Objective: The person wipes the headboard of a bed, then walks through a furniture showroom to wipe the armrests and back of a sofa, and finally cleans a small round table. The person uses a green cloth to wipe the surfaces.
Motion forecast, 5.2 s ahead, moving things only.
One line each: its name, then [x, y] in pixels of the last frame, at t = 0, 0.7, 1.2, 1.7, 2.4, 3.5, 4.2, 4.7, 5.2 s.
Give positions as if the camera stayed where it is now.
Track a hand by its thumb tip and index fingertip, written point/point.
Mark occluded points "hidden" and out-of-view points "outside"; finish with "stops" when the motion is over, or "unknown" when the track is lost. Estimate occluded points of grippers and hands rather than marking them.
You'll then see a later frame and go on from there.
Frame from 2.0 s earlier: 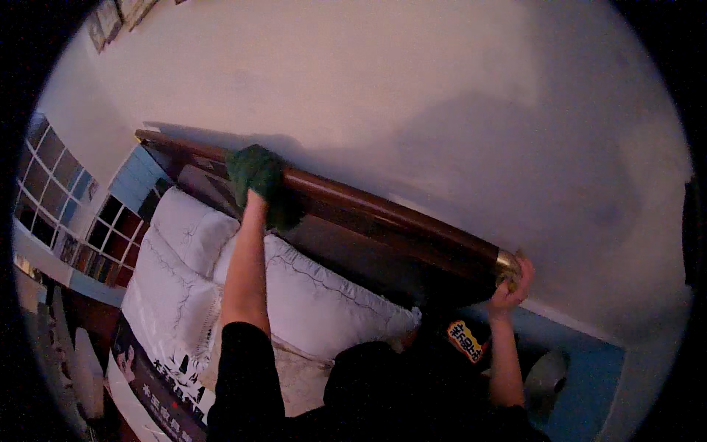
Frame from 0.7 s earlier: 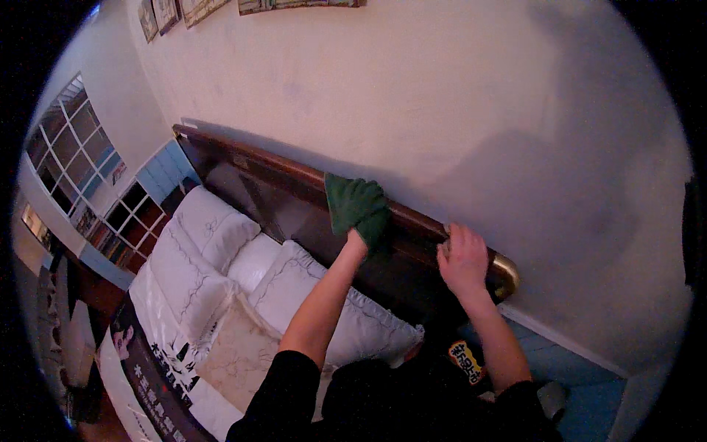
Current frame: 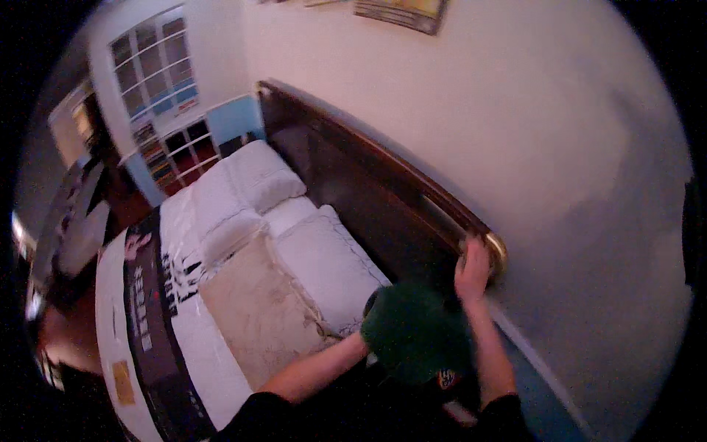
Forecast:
green cloth: [414, 331] [288, 426] outside outside hidden hidden hidden hidden [42, 328]
small tan rag: [464, 250] [346, 380] hidden hidden hidden hidden hidden hidden [45, 323]
left hand: [426, 316]/[424, 308] [301, 421]/[300, 412] outside outside unknown
right hand: [462, 256]/[469, 236] [343, 385]/[337, 377] outside outside unknown

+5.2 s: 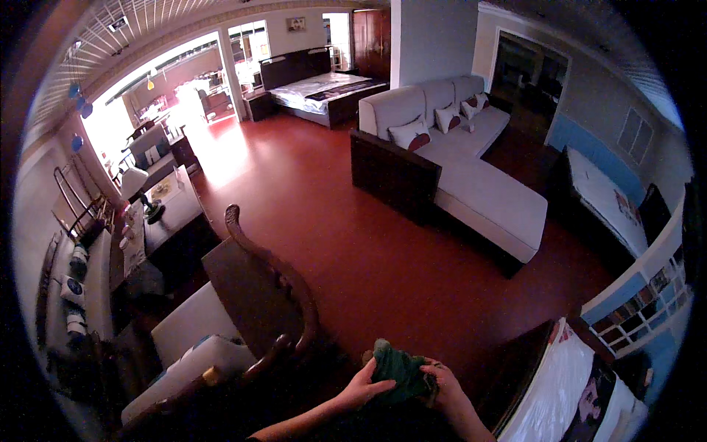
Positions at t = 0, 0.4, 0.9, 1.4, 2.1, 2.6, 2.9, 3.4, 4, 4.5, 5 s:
green cloth: [398, 373] [426, 239] [395, 200] [370, 150] [318, 117] [293, 103] [279, 100] [259, 99] [251, 99] [227, 112] [226, 94]
small tan rag: [432, 387] [447, 261] [418, 206] [383, 147] [323, 107] [295, 90] [283, 92] [262, 88] [253, 86] [230, 93] [226, 91]
left hand: [397, 380]/[390, 356] [433, 253]/[426, 235] [398, 195]/[386, 196] [379, 150]/[364, 150] [330, 126]/[324, 128] [297, 111]/[295, 112] [284, 104]/[282, 104] [261, 106]/[262, 107] [248, 101]/[249, 102] [228, 111]/[228, 112] [225, 94]/[226, 96]
right hand: [423, 367]/[414, 361] [445, 243]/[433, 246] [411, 195]/[401, 197] [376, 140]/[371, 143] [319, 105]/[317, 108] [292, 88]/[290, 90] [279, 91]/[277, 93] [259, 87]/[258, 89] [252, 84]/[251, 86] [228, 92]/[227, 95] [224, 91]/[224, 93]

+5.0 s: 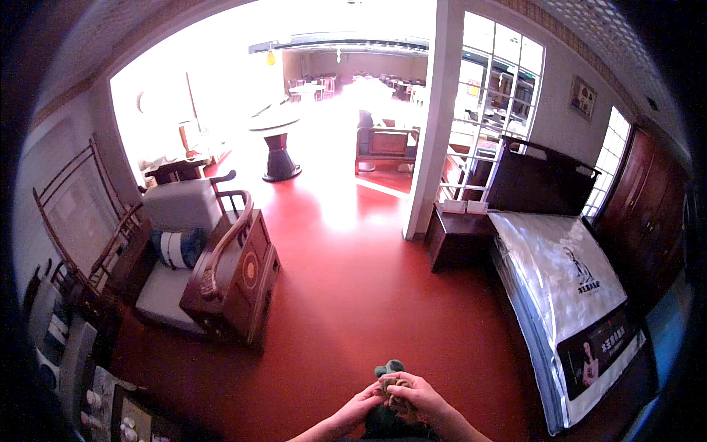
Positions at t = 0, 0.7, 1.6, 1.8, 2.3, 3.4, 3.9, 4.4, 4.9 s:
green cloth: [384, 407] [356, 233] [358, 146] [347, 137] [329, 123] [328, 107] [344, 97] [357, 98] [359, 100]
small tan rag: [398, 398] [366, 227] [369, 144] [356, 135] [337, 122] [333, 106] [349, 93] [360, 100] [359, 99]
left hand: [385, 396]/[390, 381] [358, 234]/[352, 226] [353, 150]/[355, 153] [345, 139]/[346, 141] [329, 123]/[330, 123] [326, 107]/[325, 107] [339, 101]/[341, 100] [356, 100]/[360, 97] [355, 101]/[360, 100]
right hand: [389, 388]/[382, 378] [358, 222]/[355, 227] [365, 139]/[366, 140] [351, 132]/[351, 134] [334, 121]/[332, 123] [331, 106]/[330, 106] [346, 94]/[347, 94] [359, 100]/[362, 100] [357, 100]/[362, 98]

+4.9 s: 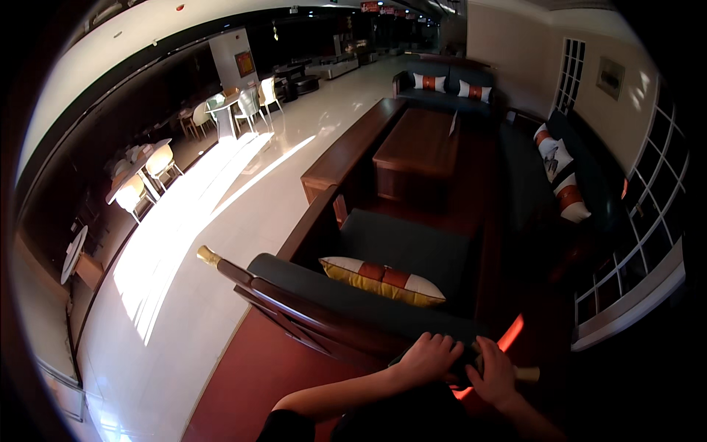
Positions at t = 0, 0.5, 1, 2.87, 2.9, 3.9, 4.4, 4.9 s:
green cloth: [462, 356] [380, 332] [366, 329] [336, 318] [334, 318] [266, 285] [258, 278] [256, 281]
small tan rag: [478, 356] [438, 352] [392, 345] [472, 369] [465, 367] [371, 324] [301, 293] hidden
left hand: [452, 377]/[457, 345] [382, 351]/[375, 324] [350, 338]/[364, 318] [336, 338]/[333, 302] [337, 338]/[333, 302] [272, 303]/[261, 269] [267, 298]/[253, 264] [267, 299]/[253, 271]
right hand: [467, 370]/[480, 339] [395, 356]/[405, 322] [387, 358]/[388, 326] [453, 393]/[470, 358] [445, 396]/[462, 360] [378, 350]/[359, 321] [311, 320]/[291, 292] [267, 301]/[256, 272]

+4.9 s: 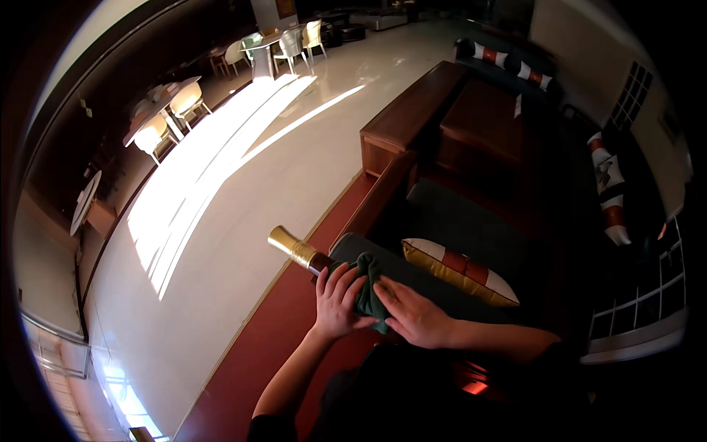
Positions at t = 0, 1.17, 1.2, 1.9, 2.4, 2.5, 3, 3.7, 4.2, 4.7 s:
green cloth: [368, 290] [341, 268] [345, 271] [420, 310] [441, 321] [457, 331] [499, 355] [544, 373] [566, 428] [588, 426]
small tan rag: hidden hidden hidden hidden [470, 329] [480, 343] [548, 381] [563, 417] [570, 438] outside
left hand: [382, 315]/[364, 275] [340, 289]/[340, 260] [342, 290]/[343, 261] [411, 331]/[425, 306] [430, 346]/[446, 318] [447, 352]/[463, 327] [489, 369]/[511, 353] [528, 385]/[552, 375] [568, 419]/[571, 412] [599, 408]/[597, 419]
right hand: [387, 321]/[378, 284] [349, 299]/[350, 268] [352, 300]/[354, 270] [420, 331]/[449, 308] [440, 347]/[467, 327] [456, 356]/[483, 338] [539, 391]/[558, 382] [532, 391]/[555, 379] outside/[578, 434] outside

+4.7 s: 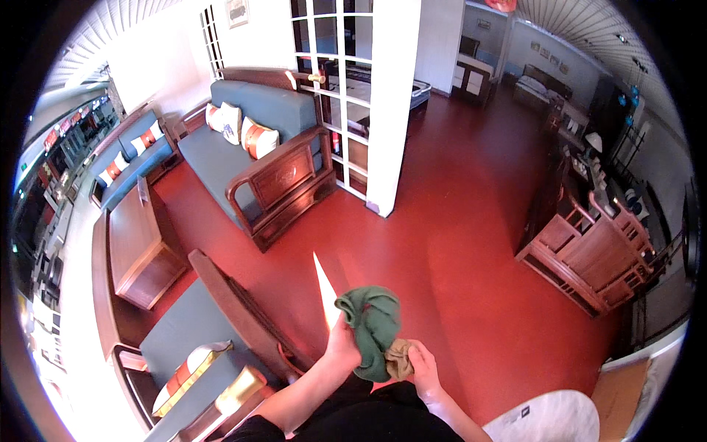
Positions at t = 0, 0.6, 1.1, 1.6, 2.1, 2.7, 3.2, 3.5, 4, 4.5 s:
green cloth: [371, 326] [396, 215] [380, 155] [339, 142] [303, 111] [306, 75] [299, 76] [295, 76] [290, 75] [286, 74]
small tan rag: [399, 359] [417, 235] [398, 159] [351, 134] [321, 106] [320, 71] [314, 79] [315, 83] [305, 83] [298, 80]
left hand: [347, 306]/[374, 302] [402, 215]/[394, 206] [373, 154]/[372, 150] [326, 138]/[332, 142] [294, 108]/[297, 111] [296, 76]/[294, 73] [308, 79]/[309, 74] [303, 76]/[306, 73] [299, 75]/[300, 75] [294, 71]/[295, 73]
right hand: [409, 349]/[400, 343] [407, 226]/[404, 226] [386, 157]/[389, 161] [344, 135]/[345, 138] [314, 107]/[314, 110] [313, 72]/[315, 73] [311, 80]/[314, 72] [314, 84]/[313, 77] [304, 85]/[306, 76] [296, 82]/[299, 73]

